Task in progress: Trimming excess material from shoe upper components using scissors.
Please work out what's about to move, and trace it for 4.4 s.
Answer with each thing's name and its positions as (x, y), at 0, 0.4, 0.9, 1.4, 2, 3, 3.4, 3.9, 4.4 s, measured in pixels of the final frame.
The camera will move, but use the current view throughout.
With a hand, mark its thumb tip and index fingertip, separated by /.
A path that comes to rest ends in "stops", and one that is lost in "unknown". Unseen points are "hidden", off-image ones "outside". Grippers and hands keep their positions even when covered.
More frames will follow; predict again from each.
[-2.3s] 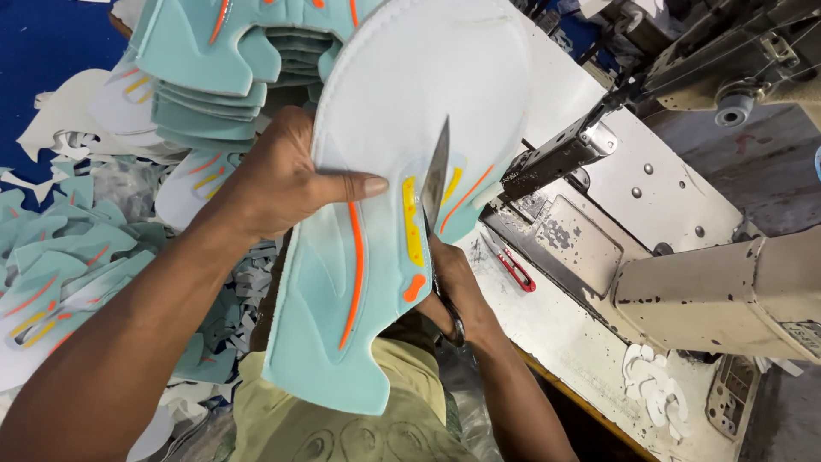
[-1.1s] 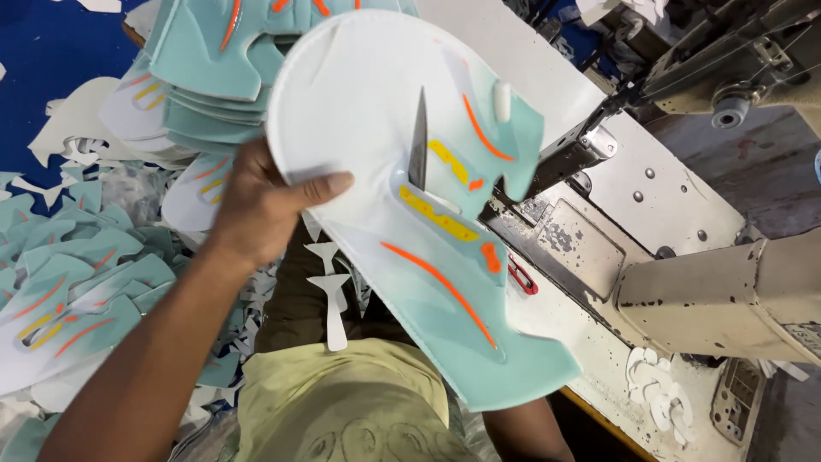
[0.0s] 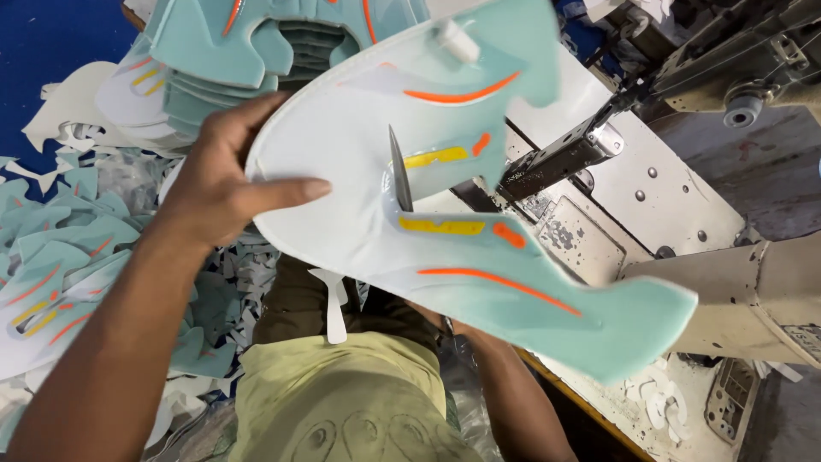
large metal scissors: (403, 186) (420, 175) (390, 191) (425, 166) (418, 151) (414, 160) (429, 147) (423, 168) (432, 169)
teal and white shoe upper: (410, 199) (419, 194) (405, 184) (417, 159) (394, 143) (384, 166) (397, 186) (400, 195) (399, 217)
left hand: (324, 192)/(327, 119) (334, 198)/(339, 157) (330, 198)/(330, 165) (368, 204)/(362, 157) (359, 175)/(334, 119) (353, 182)/(331, 134) (372, 208)/(353, 156) (365, 215)/(344, 155) (357, 217)/(354, 142)
right hand: (402, 275)/(399, 269) (402, 283)/(402, 269) (406, 294)/(409, 267) (405, 281)/(408, 251) (429, 261)/(427, 240) (455, 243)/(435, 222) (471, 240)/(441, 221) (449, 239)/(434, 215) (429, 249)/(428, 231)

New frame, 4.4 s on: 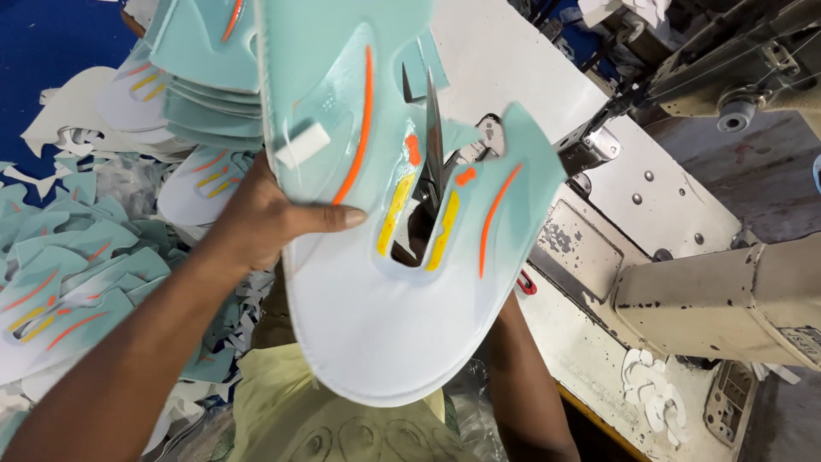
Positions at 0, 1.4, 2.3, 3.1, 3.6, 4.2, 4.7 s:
large metal scissors: (430, 173) (401, 233) (400, 204) (424, 178) (434, 183) (428, 187) (418, 213)
teal and white shoe upper: (398, 218) (1, 302) stops
teal and white shoe upper: (218, 32) (218, 32) (333, 56) (336, 68) (346, 82) (346, 103) (351, 110)
right hand: (426, 252)/(425, 234) (390, 267)/(397, 263) (381, 260)/(381, 235) (401, 275)/(400, 252) (430, 257)/(421, 255) (401, 242)/(403, 216) (401, 274)/(408, 258)

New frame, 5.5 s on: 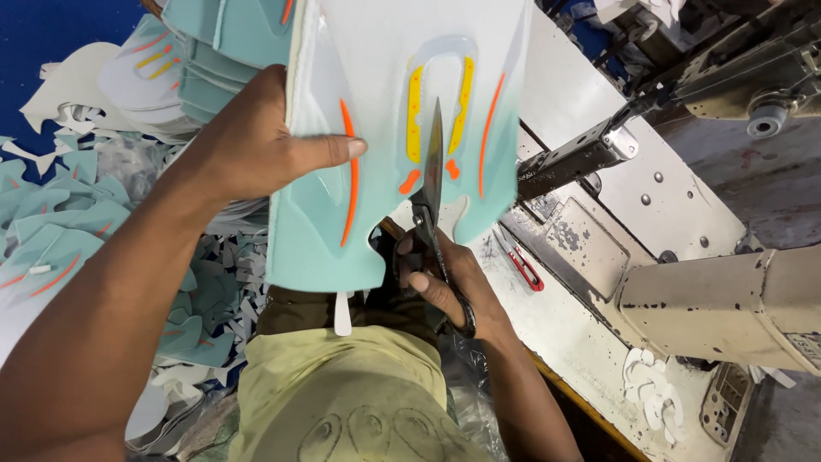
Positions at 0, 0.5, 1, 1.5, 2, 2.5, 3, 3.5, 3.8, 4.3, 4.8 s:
large metal scissors: (428, 212) (430, 230) (424, 222) (429, 214) (432, 206) (416, 221) (420, 170) (420, 147) (425, 133) (424, 139) (418, 145)
teal and white shoe upper: (417, 122) (417, 127) (408, 131) (404, 143) (403, 153) (390, 169) (396, 189) (400, 181) (414, 173) (428, 171) (428, 176)
left hand: (353, 152)/(357, 118) (345, 158)/(357, 94) (342, 158)/(352, 87) (350, 172)/(362, 110) (357, 190)/(372, 146) (347, 188)/(355, 142) (374, 179)/(379, 125) (364, 160)/(364, 111) (373, 181)/(363, 122) (347, 187)/(340, 137) (341, 192)/(336, 141)
right hand: (408, 279)/(405, 250) (421, 297)/(400, 266) (408, 283)/(409, 277) (410, 277)/(408, 270) (413, 266)/(407, 252) (409, 264)/(402, 237) (391, 262)/(386, 224) (403, 248)/(404, 192) (402, 240)/(406, 188) (406, 229)/(411, 198) (407, 257)/(415, 215)

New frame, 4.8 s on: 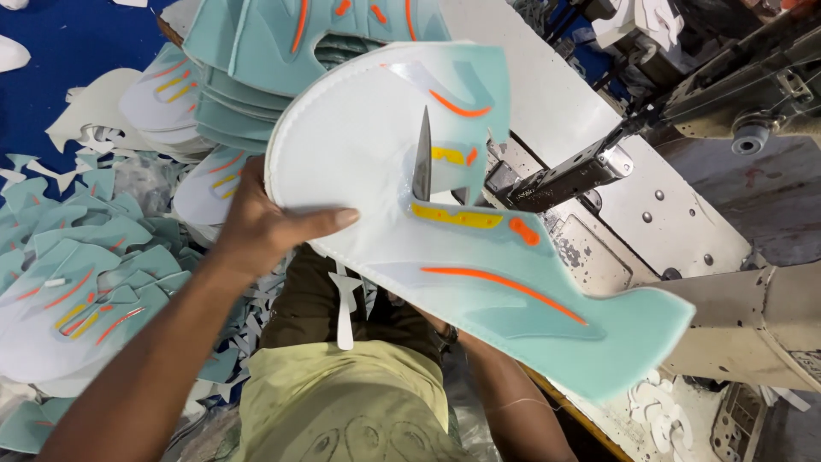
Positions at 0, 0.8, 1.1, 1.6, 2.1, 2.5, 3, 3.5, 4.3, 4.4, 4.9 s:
large metal scissors: (422, 167) (440, 179) (432, 174) (406, 202) (399, 189) (422, 164) (423, 172) (418, 166) (423, 168) (425, 169) (426, 177)
teal and white shoe upper: (430, 199) (441, 207) (442, 193) (423, 200) (414, 181) (404, 157) (401, 168) (400, 174) (396, 186) (397, 186) (401, 210)
left hand: (347, 214)/(343, 165) (354, 218)/(357, 193) (355, 226)/(356, 196) (354, 222)/(354, 181) (361, 208)/(362, 150) (377, 216)/(363, 183) (370, 195)/(351, 150) (371, 200)/(353, 149) (369, 210)/(347, 157) (371, 211)/(346, 155) (375, 232)/(359, 178)
right hand: (411, 276)/(419, 235) (410, 291)/(420, 253) (405, 287)/(407, 268) (408, 307)/(414, 276) (417, 251)/(412, 220) (423, 249)/(417, 219) (428, 254)/(423, 233) (440, 249)/(433, 228) (454, 255)/(444, 231) (448, 257)/(443, 232) (474, 261)/(454, 241)

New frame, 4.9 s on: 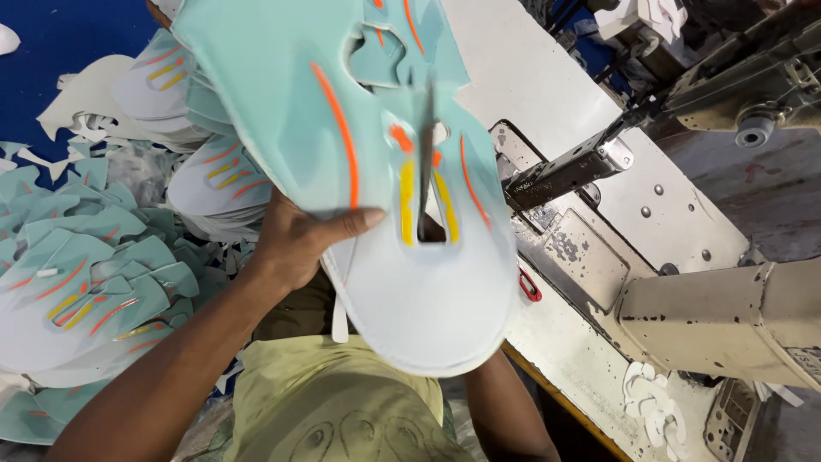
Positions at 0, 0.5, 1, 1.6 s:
teal and white shoe upper: (400, 199) (396, 223) (376, 230) (370, 228)
left hand: (374, 221)/(358, 166) (352, 227)/(357, 162) (333, 224)/(343, 127) (319, 222)/(330, 129)
right hand: (474, 252)/(453, 231) (463, 251)/(445, 232) (447, 256)/(435, 240) (447, 267)/(435, 248)

